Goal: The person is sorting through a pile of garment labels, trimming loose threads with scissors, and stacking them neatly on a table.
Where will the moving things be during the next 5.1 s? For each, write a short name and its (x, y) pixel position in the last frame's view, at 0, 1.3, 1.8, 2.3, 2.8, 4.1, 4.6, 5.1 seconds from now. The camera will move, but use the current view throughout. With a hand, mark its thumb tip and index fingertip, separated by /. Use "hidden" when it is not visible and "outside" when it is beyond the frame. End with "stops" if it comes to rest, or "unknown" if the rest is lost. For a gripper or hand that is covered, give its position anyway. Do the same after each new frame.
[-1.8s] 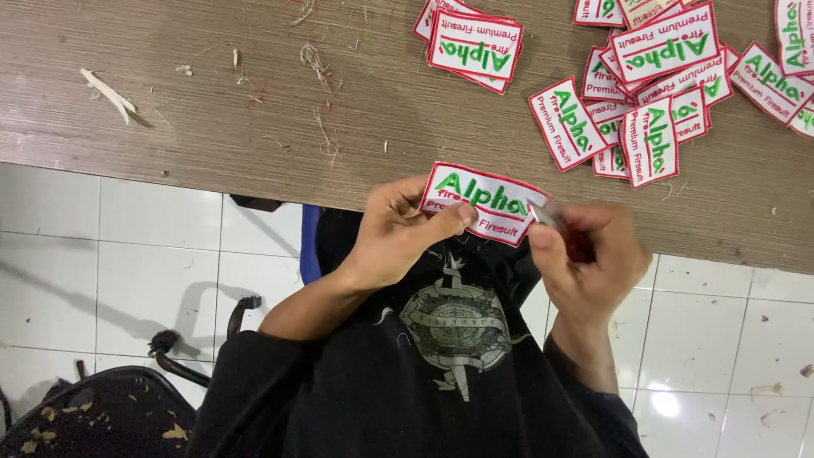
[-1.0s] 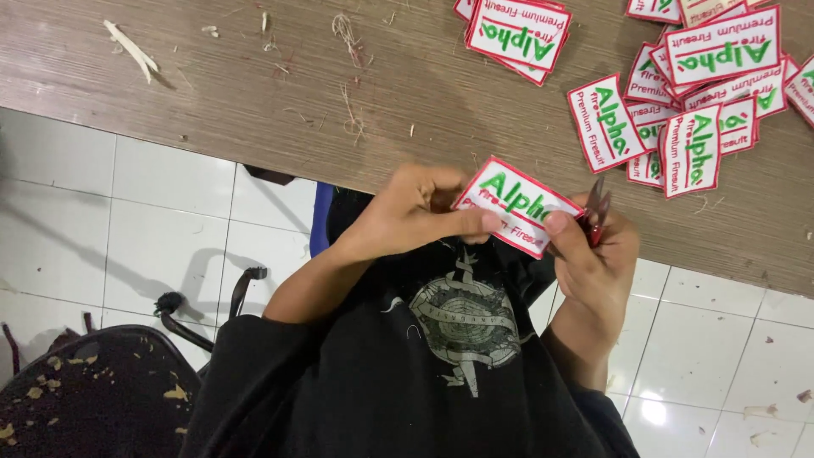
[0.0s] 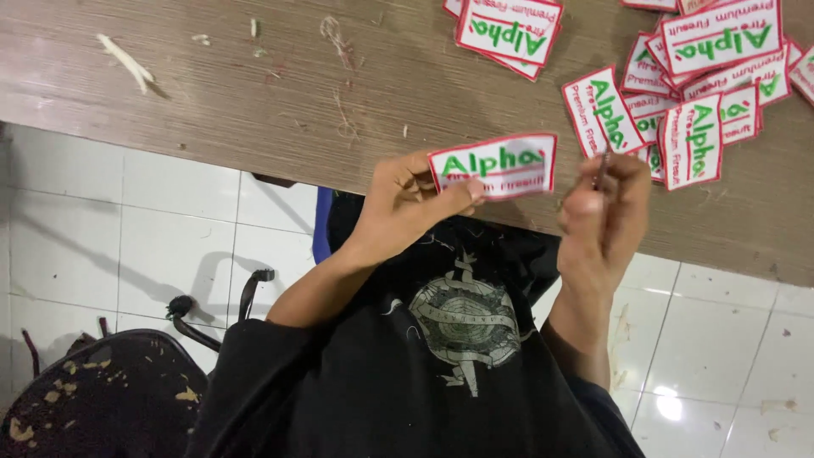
red thread snips: (602, 176) (547, 207) (549, 211) (544, 213) (557, 224) (578, 222) (581, 231) (560, 229)
red-bordered Alpha label: (493, 168) (477, 149) (478, 152) (488, 162) (495, 175) (492, 156) (486, 175) (487, 168)
left hand: (485, 192)/(482, 172) (484, 181)/(472, 156) (476, 187)/(468, 163) (490, 197)/(488, 178) (501, 213)/(501, 177) (506, 209)/(502, 177) (504, 214)/(503, 184) (513, 218)/(507, 188)
right hand: (592, 191)/(586, 168) (525, 202)/(558, 190) (524, 208)/(565, 190) (524, 209)/(545, 203) (530, 224)/(567, 212) (549, 215)/(584, 204) (560, 219)/(597, 211) (536, 218)/(573, 213)

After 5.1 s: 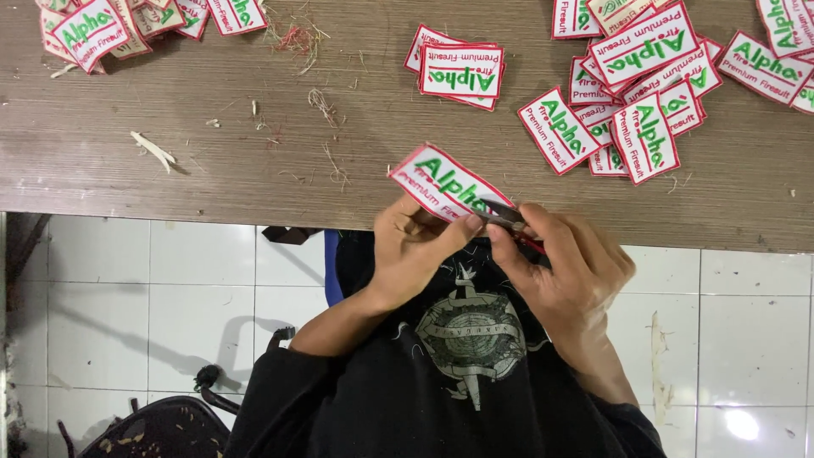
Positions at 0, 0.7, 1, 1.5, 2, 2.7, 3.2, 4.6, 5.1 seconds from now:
red thread snips: (515, 225) (520, 224) (511, 223) (510, 225) (516, 226) (521, 223) (518, 224) (548, 284) (583, 270)
red-bordered Alpha label: (452, 187) (441, 193) (435, 184) (436, 181) (434, 183) (432, 177) (429, 186) (485, 214) (515, 217)
left hand: (481, 225)/(472, 201) (474, 212)/(464, 210) (469, 215)/(452, 195) (468, 215)/(448, 189) (464, 214)/(446, 191) (462, 210)/(445, 188) (463, 215)/(451, 194) (399, 164)/(400, 146) (476, 236)/(482, 191)
right hand: (493, 219)/(524, 210) (503, 217)/(532, 210) (495, 224)/(516, 215) (498, 222)/(517, 216) (493, 221)/(519, 210) (497, 218)/(522, 207) (492, 219)/(524, 210) (531, 248)/(537, 238) (558, 243)/(571, 231)

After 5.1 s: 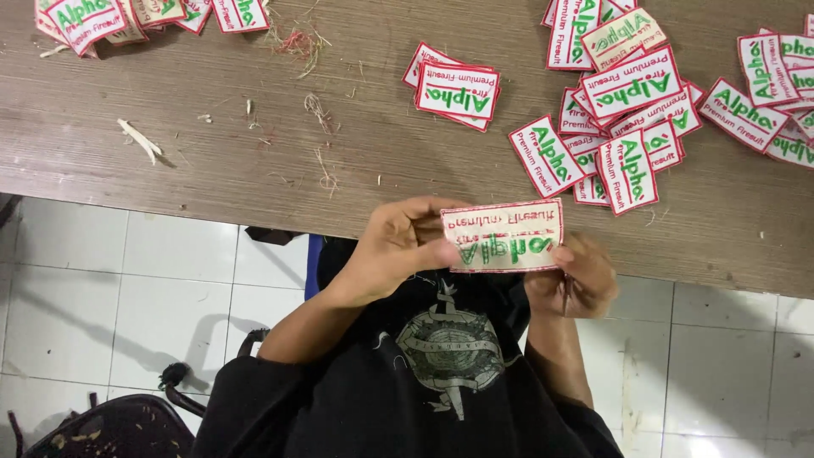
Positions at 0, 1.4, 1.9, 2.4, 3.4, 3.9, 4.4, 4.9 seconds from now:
red thread snips: (565, 293) (514, 238) (506, 243) (525, 237) (549, 184) (557, 166) (538, 219) (545, 193)
red-bordered Alpha label: (502, 237) (464, 217) (453, 211) (459, 216) (726, 72) (637, 104) (647, 95) (647, 95)
red-bordered Alpha label: (457, 92) (457, 92) (457, 92) (457, 92) (457, 92) (469, 93) (460, 82) (505, 219)
left hand: (463, 252)/(472, 208) (462, 229)/(452, 167) (461, 222)/(450, 163) (459, 227)/(448, 165) (294, 165)/(389, 181) (432, 99)/(443, 60) (438, 79)/(437, 71) (474, 221)/(466, 226)
right hand: (542, 265)/(555, 254) (491, 236)/(528, 230) (481, 237)/(516, 233) (501, 220)/(526, 222) (726, 142)/(707, 124) (570, 180)/(570, 121) (520, 195)/(509, 176) (500, 194)/(509, 194)

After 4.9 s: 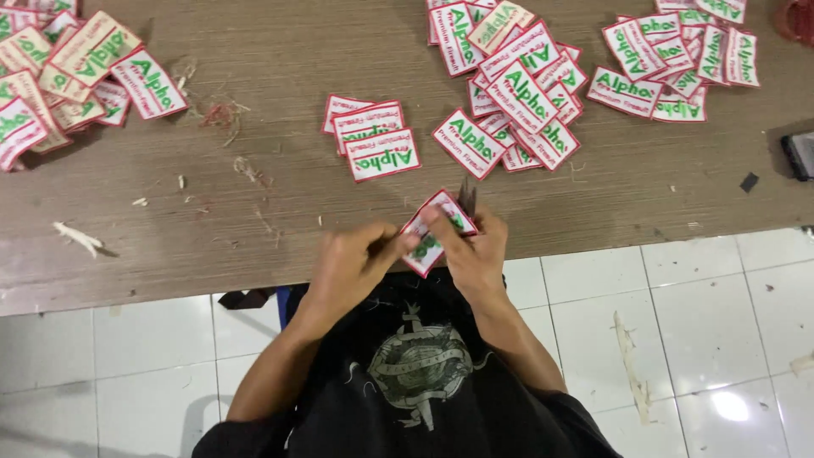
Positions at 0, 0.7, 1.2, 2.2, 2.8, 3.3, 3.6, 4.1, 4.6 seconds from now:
red thread snips: (468, 201) (482, 208) (544, 238) (536, 226) (581, 218) (563, 149) (553, 145) (579, 170) (608, 134)
red-bordered Alpha label: (521, 98) (521, 98) (521, 98) (521, 98) (521, 98) (513, 125) (512, 120) (458, 184) (458, 184)
red-bordered Alpha label: (435, 233) (394, 247) (373, 243) (377, 227) (379, 231) (379, 232) (379, 233) (372, 232) (376, 220)
red-bordered Alpha label: (468, 144) (468, 144) (517, 191) (600, 151) stops
red-bordered Alpha label: (549, 141) (549, 141) (549, 141) (504, 171) (545, 178) (561, 172) stops
red-bordered Alpha label: (565, 104) (565, 104) (565, 104) (565, 104) (565, 104) (565, 104) (565, 104) (565, 104) (554, 135)
left hand: (409, 241)/(404, 247) (379, 260)/(380, 261) (365, 254)/(365, 256) (368, 246)/(369, 245) (369, 247)/(368, 247) (365, 252)/(365, 252) (368, 253)/(371, 248) (364, 254)/(367, 248) (365, 238)/(367, 237)
right hand: (428, 211)/(438, 209) (458, 192)/(478, 220) (520, 239)/(531, 217) (519, 223)/(527, 207) (566, 207)/(577, 202) (537, 154)/(570, 136) (531, 145)/(568, 114) (545, 163)/(553, 151) (563, 142)/(593, 122)

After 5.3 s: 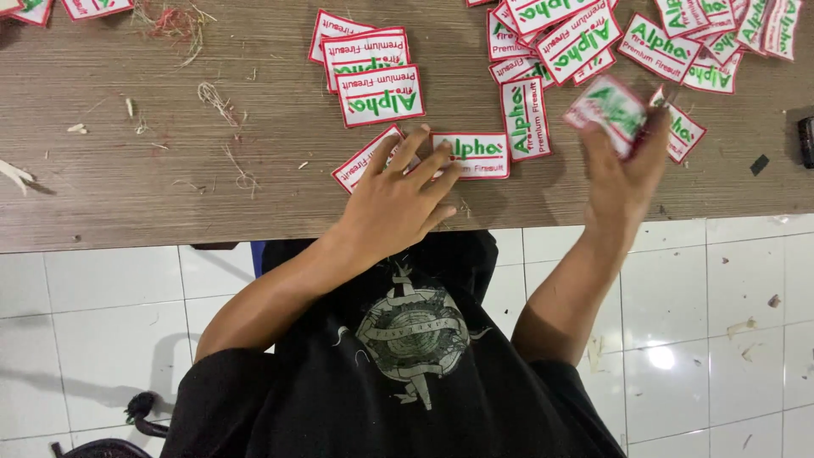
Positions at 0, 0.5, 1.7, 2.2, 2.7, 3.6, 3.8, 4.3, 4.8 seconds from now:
red thread snips: (655, 112) (530, 137) (391, 169) (339, 143) (327, 149) (322, 162) stops
red-bordered Alpha label: (607, 113) (478, 148) (459, 153) (459, 153) hidden hidden hidden hidden hidden
red-bordered Alpha label: (524, 118) (524, 118) (524, 118) (531, 142) (458, 163) hidden hidden hidden hidden
stack of Alpha labels: hidden hidden hidden hidden hidden (393, 192) (392, 209) (380, 200) (378, 195)
small bunch of Alpha labels: hidden hidden (566, 17) (566, 17) (566, 17) (566, 17) (566, 17) (566, 17) outside
left hand: (455, 205)/(456, 168) (435, 170)/(433, 137) (402, 169)/(407, 169) (338, 142)/(332, 138) (339, 144)/(323, 112) (406, 180)/(420, 161) (408, 189)/(421, 174) (410, 217)/(421, 198) (409, 207)/(412, 192)
right hand: (576, 123)/(626, 102) (507, 149)/(518, 135) (454, 162)/(449, 146) (540, 99)/(544, 99) (453, 169)/(465, 135) (409, 203)/(410, 177) (384, 293)/(379, 181) outside (538, 42)/outside

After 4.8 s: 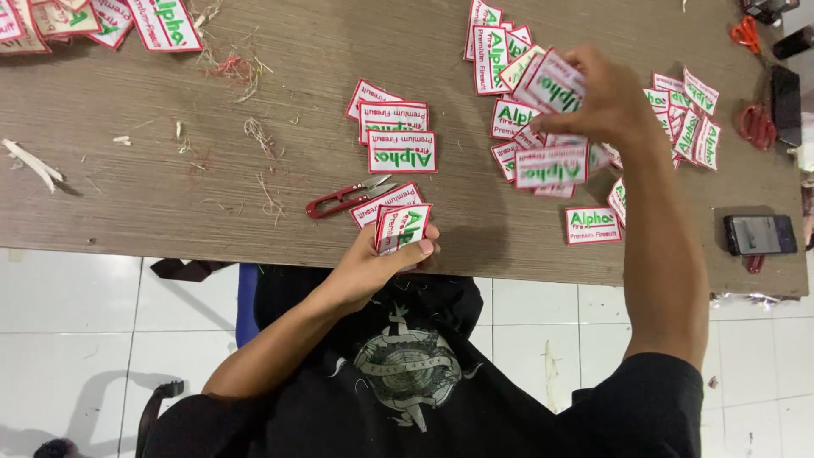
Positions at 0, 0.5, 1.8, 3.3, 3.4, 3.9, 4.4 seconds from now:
stack of Alpha labels: (403, 230) (393, 192) (380, 203) (423, 217) (423, 217) (417, 213) (424, 220)
small bunch of Alpha labels: (555, 87) (536, 113) hidden hidden hidden hidden hidden
red-bordered Alpha label: (551, 165) (521, 208) (527, 202) (439, 223) (440, 223) (432, 222) hidden
red-bordered Alpha label: (553, 190) (509, 219) (509, 219) (509, 219) (507, 223) (495, 232) (440, 226)
left hand: (430, 243)/(432, 231) (433, 201)/(431, 189) (422, 223)/(414, 182) (452, 212)/(451, 201) (453, 214)/(453, 204) (454, 224)/(441, 204) (446, 218)/(457, 203)
right hand: (534, 129)/(562, 72) (528, 144)/(543, 114) (520, 203)/(550, 185) (527, 222)/(537, 219) (499, 234)/(527, 223) (495, 232)/(512, 234) (533, 157)/(556, 148)

